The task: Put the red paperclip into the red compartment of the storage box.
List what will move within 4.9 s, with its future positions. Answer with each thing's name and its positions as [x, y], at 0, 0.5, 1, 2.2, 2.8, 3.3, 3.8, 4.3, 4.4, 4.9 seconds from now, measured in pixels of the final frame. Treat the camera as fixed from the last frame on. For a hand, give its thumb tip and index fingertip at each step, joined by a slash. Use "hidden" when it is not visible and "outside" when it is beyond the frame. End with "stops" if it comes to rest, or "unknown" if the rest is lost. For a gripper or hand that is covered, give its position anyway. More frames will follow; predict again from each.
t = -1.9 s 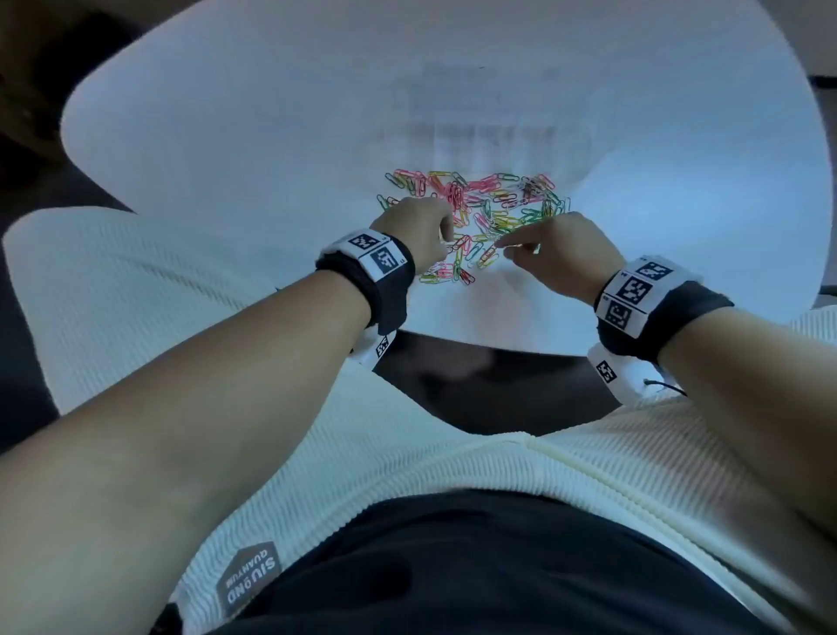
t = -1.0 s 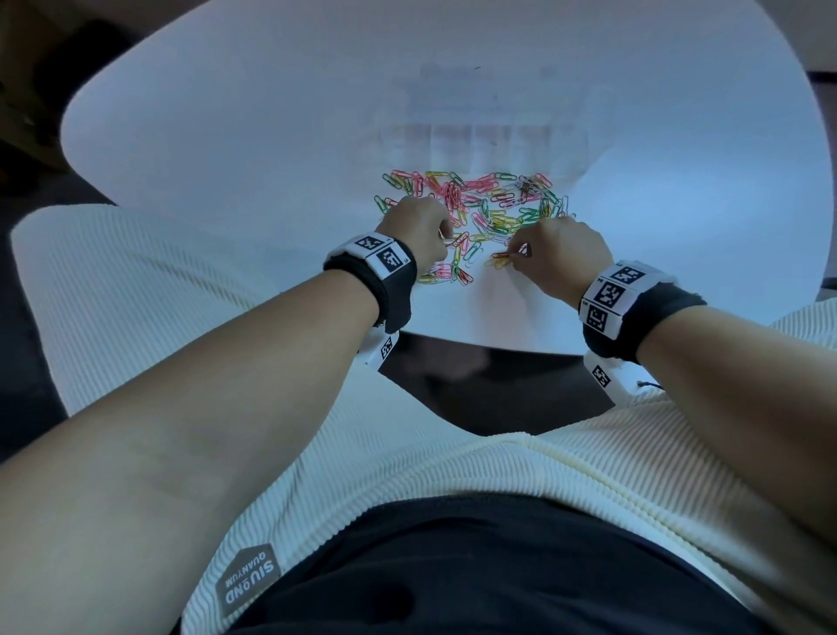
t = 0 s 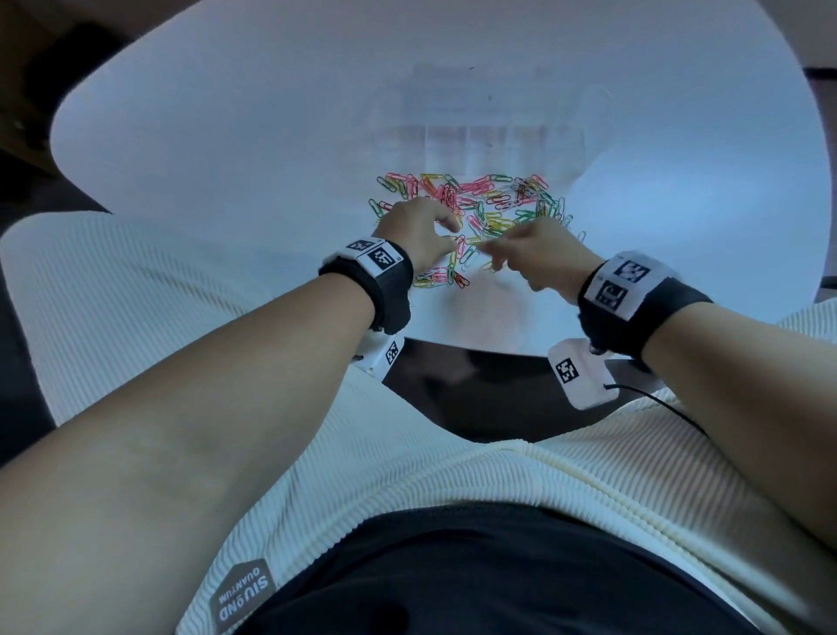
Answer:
bunch of red paperclips: hidden hidden hidden [549, 224] [582, 179] [576, 153] [570, 130] stops
left hand: [457, 239]/[458, 228] [447, 242]/[455, 241] [460, 243]/[462, 240] [460, 229]/[457, 226] [471, 157]/[462, 154] [547, 82]/[547, 84] [608, 51]/[606, 77] [491, 182]/[494, 185] [474, 220]/[479, 217] [478, 253]/[481, 247]
right hand: [482, 243]/[500, 267] [467, 274]/[467, 270] [499, 241]/[507, 245] [544, 193]/[560, 196] [585, 152]/[584, 160] [623, 53]/[610, 90] [690, 48]/[652, 84] [605, 199]/[587, 197] [593, 226]/[581, 216] [585, 248]/[583, 247]

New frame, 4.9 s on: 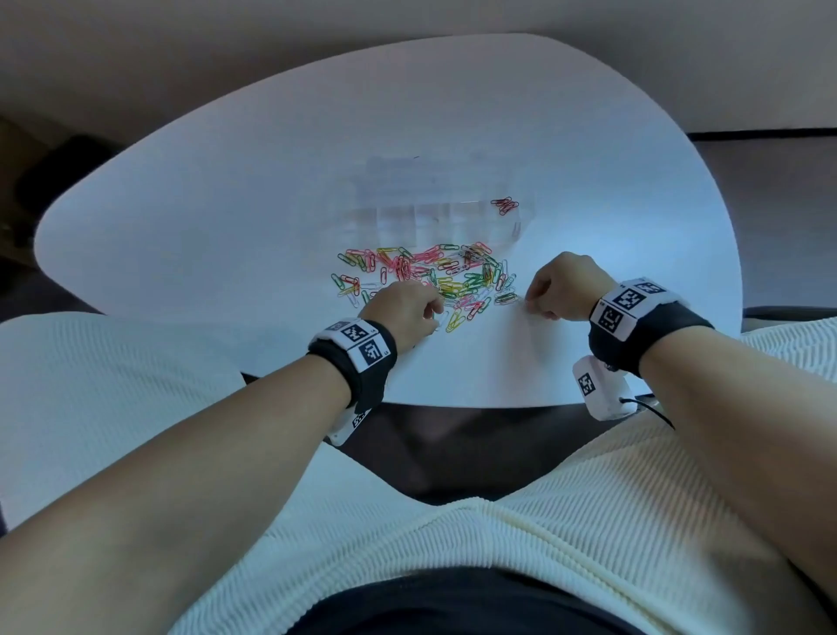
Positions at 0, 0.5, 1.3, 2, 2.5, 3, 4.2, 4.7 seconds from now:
bunch of white paperclips: hidden [548, 283] [539, 283] [531, 283] hidden hidden hidden hidden
left hand: [434, 318]/[437, 312] [431, 310]/[435, 321] [430, 326]/[439, 317] [447, 280]/[455, 275] [467, 278]/[471, 284] [469, 302]/[473, 315] [483, 276]/[478, 284] [451, 255]/[451, 243]
right hand: [531, 305]/[529, 305] [537, 275]/[539, 284] [511, 305]/[517, 303] [525, 280]/[528, 282] [537, 224]/[536, 258] [522, 268]/[500, 267] [511, 297]/[526, 296] [522, 274]/[521, 284]

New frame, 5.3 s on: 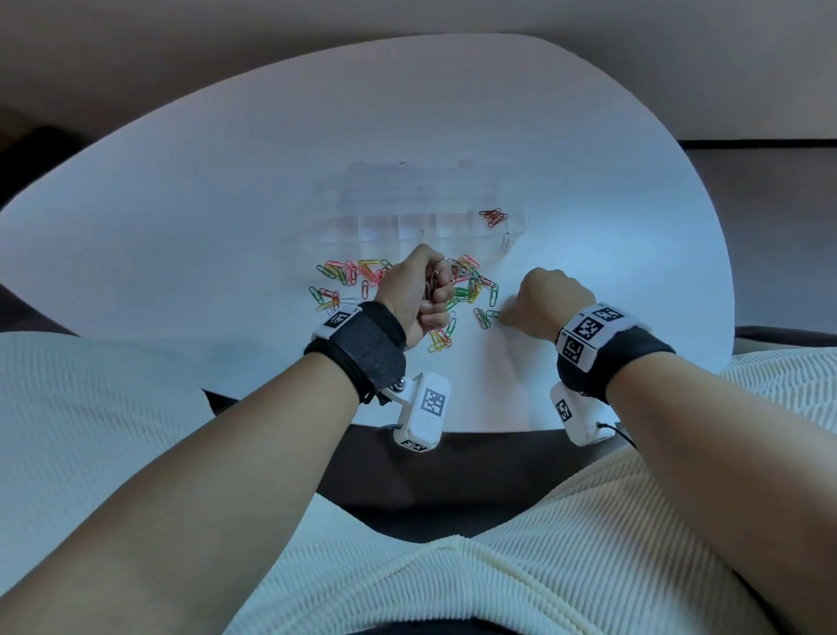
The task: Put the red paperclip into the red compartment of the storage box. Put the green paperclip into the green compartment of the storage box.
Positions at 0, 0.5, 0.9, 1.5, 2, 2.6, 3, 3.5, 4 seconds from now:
bunch of white paperclips: hidden hidden [495, 212] [473, 219] [456, 224] stops
left hand: [441, 264]/[439, 280] [431, 260]/[436, 260] [427, 203]/[431, 215] [464, 182]/[463, 196] [417, 329]/[424, 326] [445, 311]/[443, 299] [427, 313]/[432, 301] [444, 315]/[447, 303] [437, 310]/[441, 313]
right hand: [509, 311]/[529, 312] [514, 231]/[536, 233] [475, 176]/[472, 183] [522, 204]/[514, 217] [498, 324]/[508, 308] [510, 310]/[504, 318] [489, 328]/[503, 328] [495, 320]/[515, 317] [503, 296]/[514, 312]

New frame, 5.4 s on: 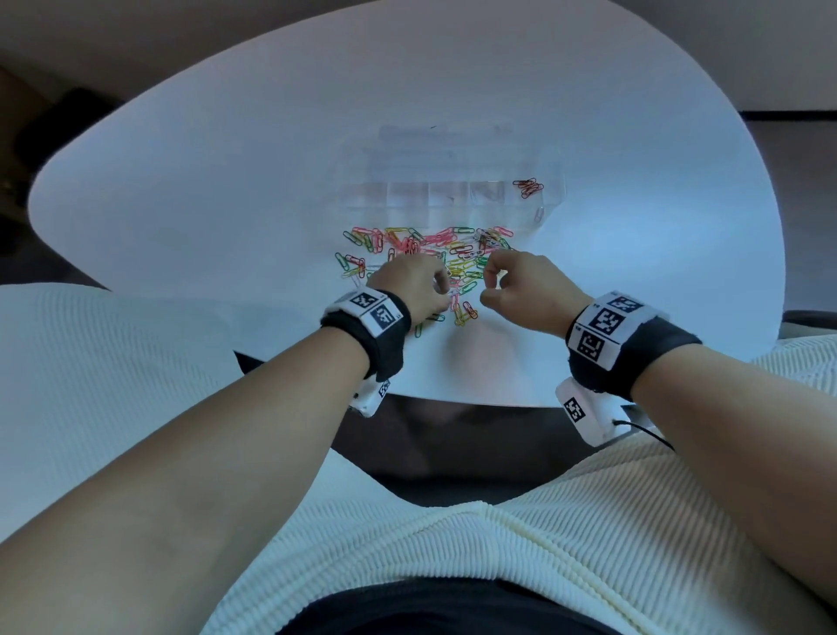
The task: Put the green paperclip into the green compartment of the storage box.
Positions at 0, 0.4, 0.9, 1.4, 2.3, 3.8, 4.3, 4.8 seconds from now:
left hand: [450, 294]/[448, 291] [449, 260]/[437, 274] [464, 178]/[450, 208] [460, 162]/[486, 164] [513, 282]/[524, 278] [496, 297]/[498, 284] [461, 252]/[461, 248] [472, 284]/[461, 288]
right hand: [486, 293]/[491, 290] [536, 277]/[555, 276] [532, 231]/[511, 216] [498, 155]/[516, 143] [545, 262]/[516, 263] [546, 291]/[521, 284] [532, 270]/[538, 282] [519, 251]/[536, 276]

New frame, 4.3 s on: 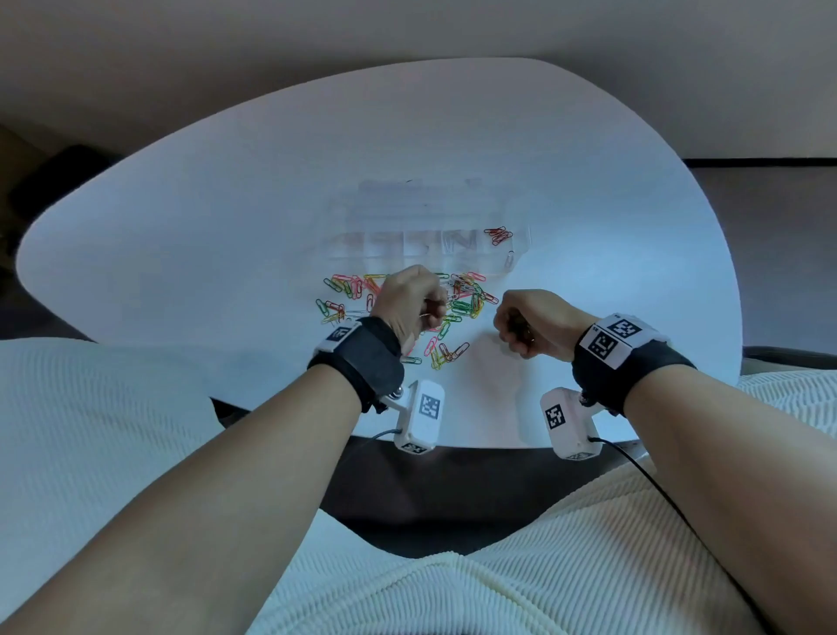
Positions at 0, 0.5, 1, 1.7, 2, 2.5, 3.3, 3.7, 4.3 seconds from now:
small bunch of green paperclips: [518, 325] hidden hidden [438, 248] [429, 251] stops
left hand: [434, 299]/[433, 295] [448, 328]/[436, 332] [443, 333]/[434, 334] [398, 206]/[402, 224] [391, 215]/[400, 232] [412, 210]/[412, 216] [402, 364]/[383, 362] [401, 369]/[397, 367] [416, 337]/[416, 344]
right hand: [503, 314]/[508, 326] [491, 295]/[507, 319] [481, 307]/[492, 315] [440, 245]/[431, 239] [426, 227]/[433, 240] [482, 257]/[470, 251] [417, 368]/[406, 369] [438, 361]/[439, 359] [449, 338]/[451, 339]

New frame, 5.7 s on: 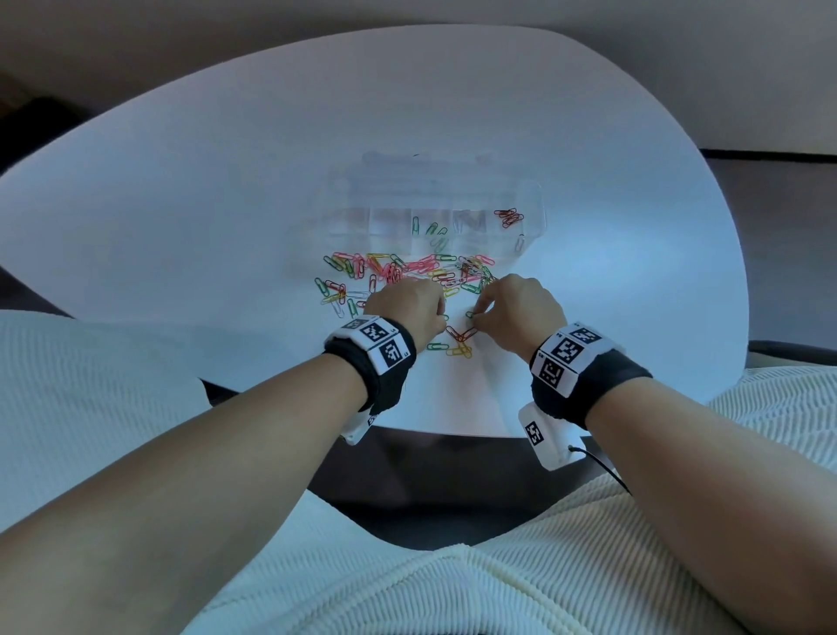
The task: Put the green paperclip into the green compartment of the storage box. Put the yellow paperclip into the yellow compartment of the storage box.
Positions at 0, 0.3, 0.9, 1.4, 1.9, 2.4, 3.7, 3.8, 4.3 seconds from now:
bunch of green paperclips: hidden hidden hidden hidden [385, 219] hidden [426, 220] stops
left hand: [439, 312]/[440, 310] [428, 331]/[421, 327] [389, 258]/[386, 243] [381, 216]/[390, 229] [390, 199]/[406, 204] [426, 184]/[427, 180] [415, 329]/[422, 327] [415, 328]/[418, 328] [420, 328]/[415, 305]
right hand: [474, 317]/[477, 317] [483, 289]/[486, 305] [436, 334]/[432, 347] [438, 318]/[453, 332] [445, 187]/[444, 194] [487, 152]/[484, 173] [455, 334]/[454, 316] [459, 324]/[455, 312] [463, 315]/[465, 327]

